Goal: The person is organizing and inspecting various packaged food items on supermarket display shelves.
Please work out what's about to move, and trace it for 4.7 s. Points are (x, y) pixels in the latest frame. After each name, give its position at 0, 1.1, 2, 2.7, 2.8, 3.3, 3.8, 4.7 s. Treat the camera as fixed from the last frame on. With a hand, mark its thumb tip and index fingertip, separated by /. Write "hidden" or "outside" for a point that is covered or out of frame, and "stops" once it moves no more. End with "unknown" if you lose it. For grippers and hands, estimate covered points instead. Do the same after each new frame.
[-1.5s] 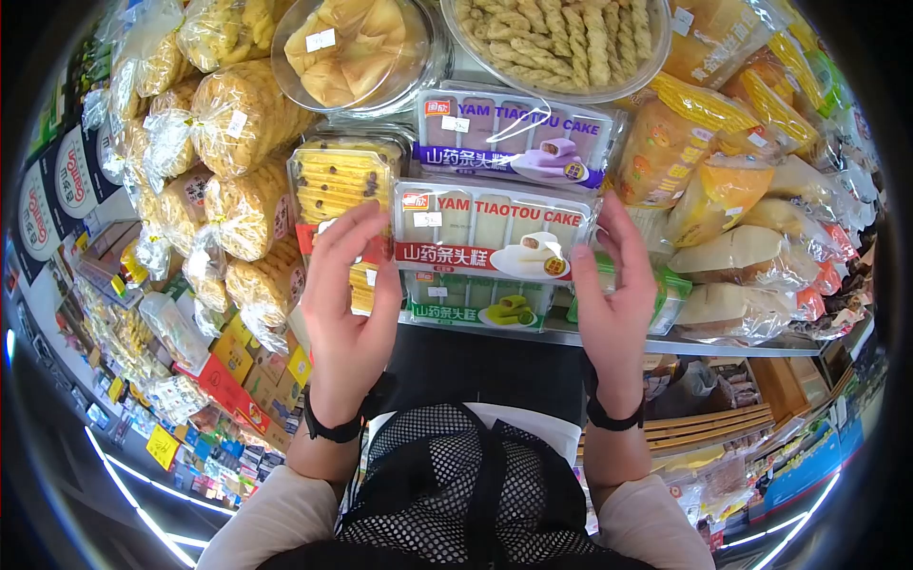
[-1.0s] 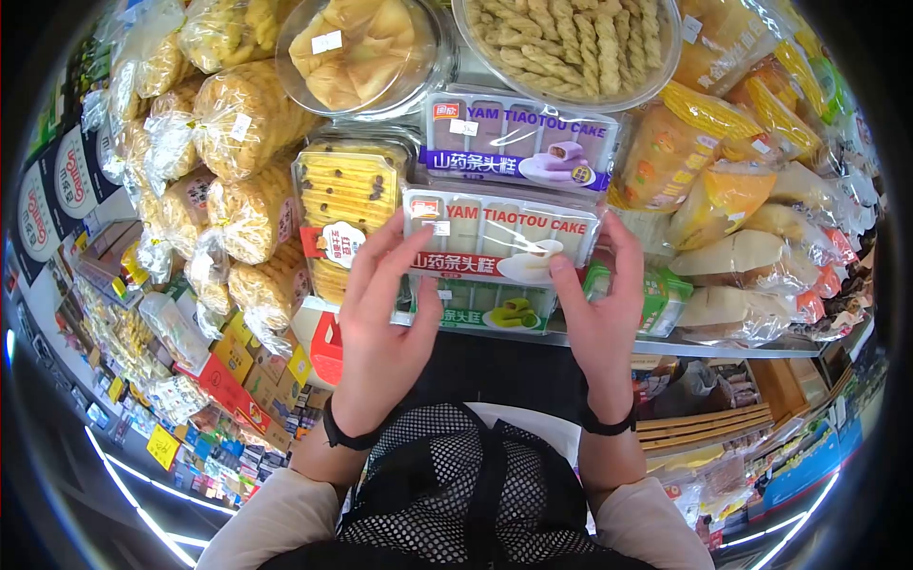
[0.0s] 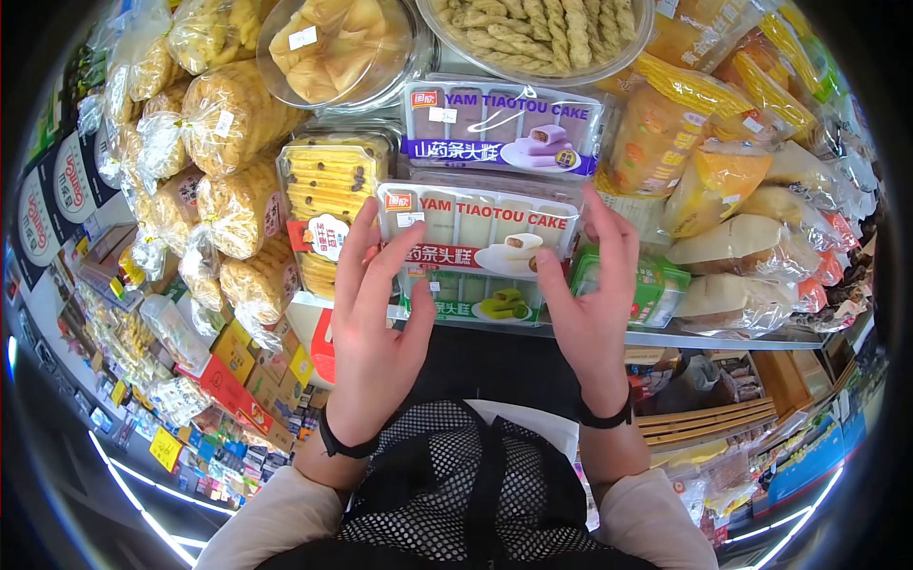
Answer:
left hand: (412, 284)/(418, 229) (490, 302)/(483, 325) (492, 292)/(492, 282) (491, 285)/(479, 274) (494, 288)/(481, 279) (365, 245)/(295, 223) (379, 238)/(375, 207) (453, 185)/(462, 130)
right hand: (547, 257)/(591, 191) (734, 566)/(762, 564) (761, 529)/(799, 526) unknown

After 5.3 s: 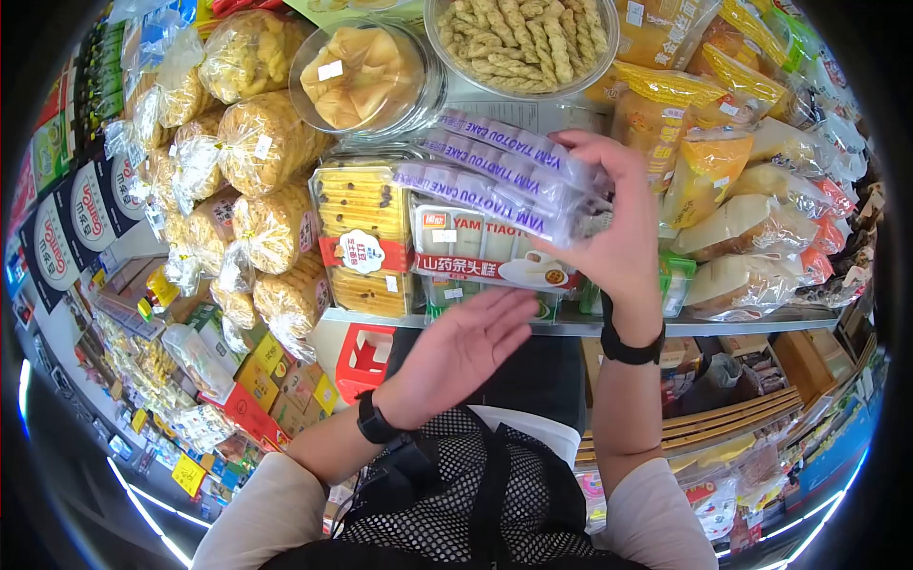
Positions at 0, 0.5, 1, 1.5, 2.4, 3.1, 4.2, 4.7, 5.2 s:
red-label yam cake box: (492, 248) (499, 230) (508, 147) (511, 150) (511, 150) hidden hidden hidden hidden
red-label yam cake box: hidden hidden (545, 214) (545, 214) (513, 223) (509, 149) stops
stack of purple-label yam cake boxes: (502, 178) (661, 270) (676, 322) (660, 303) (665, 296) (667, 301) (634, 249) (616, 247) (548, 231)
left hand: (482, 307)/(518, 286) (443, 237)/(502, 220) (444, 157)/(510, 147) (477, 220)/(529, 229) (508, 232)/(523, 222) (486, 242)/(524, 237) (493, 284)/(500, 253) (490, 286)/(497, 250) (475, 297)/(473, 264)
right hand: (534, 221)/(574, 154) (665, 334)/(744, 304) (713, 351)/(747, 330) (684, 366)/(736, 302) (688, 361)/(740, 297) (694, 354)/(740, 300) (653, 269)/(698, 232) (637, 258)/(668, 209) (586, 229)/(610, 188)

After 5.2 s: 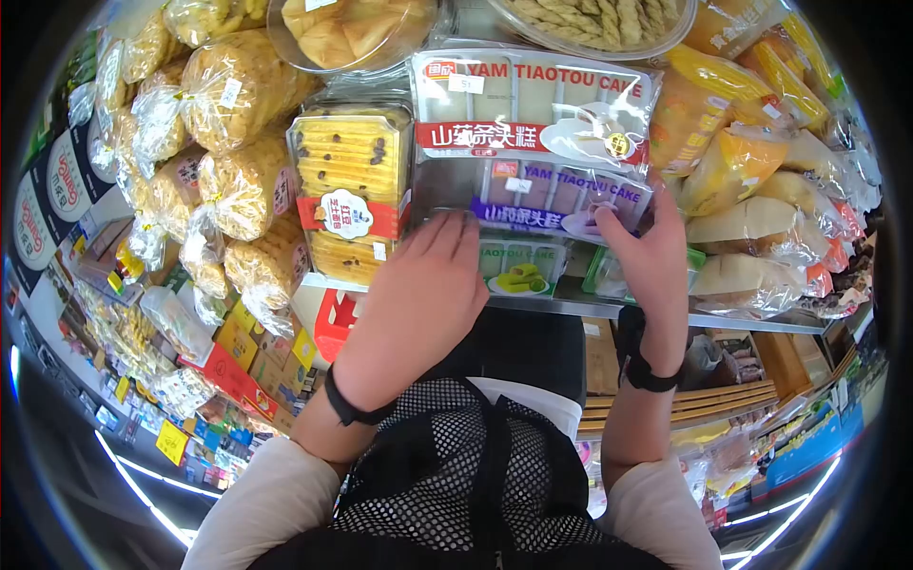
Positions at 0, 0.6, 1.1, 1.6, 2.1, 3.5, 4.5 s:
stack of purple-label yam cake boxes: (559, 202) (487, 195) (495, 192) (507, 190) stops
left hand: (478, 272)/(478, 234) (514, 312)/(534, 272) (526, 281)/(552, 247) (504, 347)/(526, 306) (516, 355)/(514, 324) (568, 334)/(545, 292) (589, 332)/(570, 310)
right hand: (607, 209)/(634, 166) (579, 207)/(594, 177) (574, 231)/(592, 174) (643, 385)/(644, 355) (653, 467)/(656, 444) outside unknown

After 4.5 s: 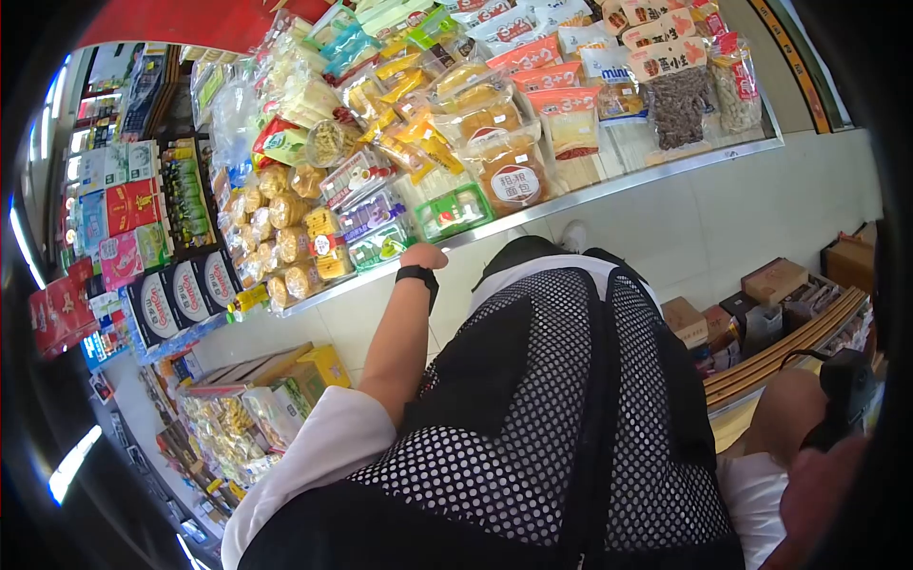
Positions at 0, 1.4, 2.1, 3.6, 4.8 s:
sunflower seed bag with peach header: (675, 94) (675, 94) (675, 86) (716, 149) (670, 88)
sunflower seed bag with peach header: (660, 34) (660, 34) (660, 34) (699, 84) (605, 97)
left hand: (437, 261)/(432, 260) (440, 233)/(437, 235) (597, 84)/(591, 77) (705, 79)/(692, 85) (605, 46)/(592, 8)
right hand: outside (798, 421)/(859, 373) (713, 59)/(701, 45) (759, 159)/(764, 160) (751, 97)/(743, 74)

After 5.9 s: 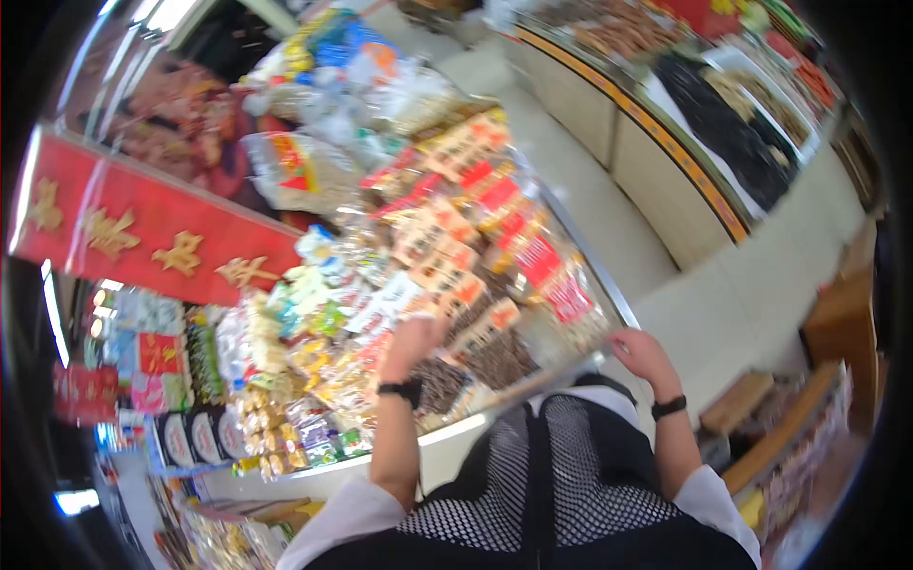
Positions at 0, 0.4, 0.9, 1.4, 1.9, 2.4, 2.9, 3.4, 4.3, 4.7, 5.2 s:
sunflower seed bag with peach header: (494, 346) (494, 346) (494, 346) (494, 346) (494, 346) (494, 346) (494, 346) (494, 346) (494, 346) (487, 343) (481, 297)
sunflower seed bag with peach header: (432, 376) (397, 387) (406, 399) (432, 399) stops
sunflower seed bag with peach header: (459, 304) (459, 304) (459, 304) (459, 304) (462, 282) (462, 278) (377, 322) (344, 413) (389, 411) (402, 403) (406, 400)
left hand: (449, 323)/(436, 340) (368, 408)/(362, 411) (376, 403)/(371, 405) (385, 402)/(380, 392) (462, 288)/(454, 280) (464, 295)/(451, 298) (382, 342)/(369, 336) (337, 423)/(334, 420) (391, 406)/(380, 388) (423, 383)/(412, 363) (392, 398)/(381, 379)
right hand: (614, 345)/(609, 340) (537, 341)/(531, 333) (502, 390)/(499, 382) (538, 423)/(538, 413) (623, 381)/(621, 371) (622, 323)/(617, 318) (532, 320)/(518, 299) (404, 404)/(388, 384) (442, 406)/(447, 385) (501, 341)/(517, 326) (495, 300)/(505, 288)

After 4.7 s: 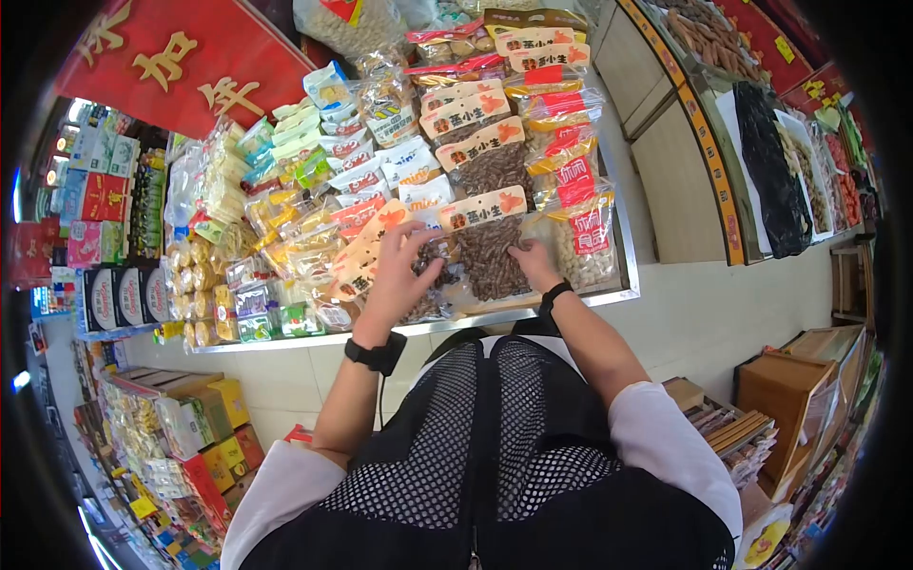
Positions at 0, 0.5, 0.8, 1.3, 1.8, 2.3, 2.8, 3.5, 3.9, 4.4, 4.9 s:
sunflower seed bag with peach header: (488, 245) (504, 194) (492, 190) (504, 179) (504, 179) (504, 179) (504, 179) (504, 179) (504, 179) (504, 179) hidden
sunflower seed bag with peach header: (405, 290) (405, 290) (405, 290) (405, 290) (405, 290) (438, 280) (525, 249) (583, 245) (583, 245) hidden hidden
sunflower seed bag with peach header: (388, 228) (388, 228) (388, 228) (388, 228) (388, 228) (388, 228) (388, 228) (452, 283) (543, 275) (536, 235) (536, 235)
sunflower seed bag with peach header: (407, 282) (406, 280) (400, 288) (488, 254) (517, 198) (517, 198) (517, 198) (517, 198) (517, 198) hidden hidden
left hand: (439, 264)/(437, 235) (385, 274)/(380, 246) (388, 294)/(379, 271) (485, 249)/(467, 233) (431, 229)/(422, 201) (442, 278)/(437, 270) (501, 231)/(505, 209) (434, 284)/(432, 278) (528, 261)/(533, 257) (497, 170)/(494, 174) (518, 175)/(500, 187)
right hand: (506, 248)/(523, 239) (518, 203)/(527, 196) (510, 197)/(530, 184) (568, 296)/(568, 274) (603, 314)/(602, 302) (589, 302)/(587, 295) (592, 298)/(588, 289) (596, 320)/(592, 312) (604, 324)/(601, 316) (625, 324)/(622, 317) (633, 298)/(629, 293)

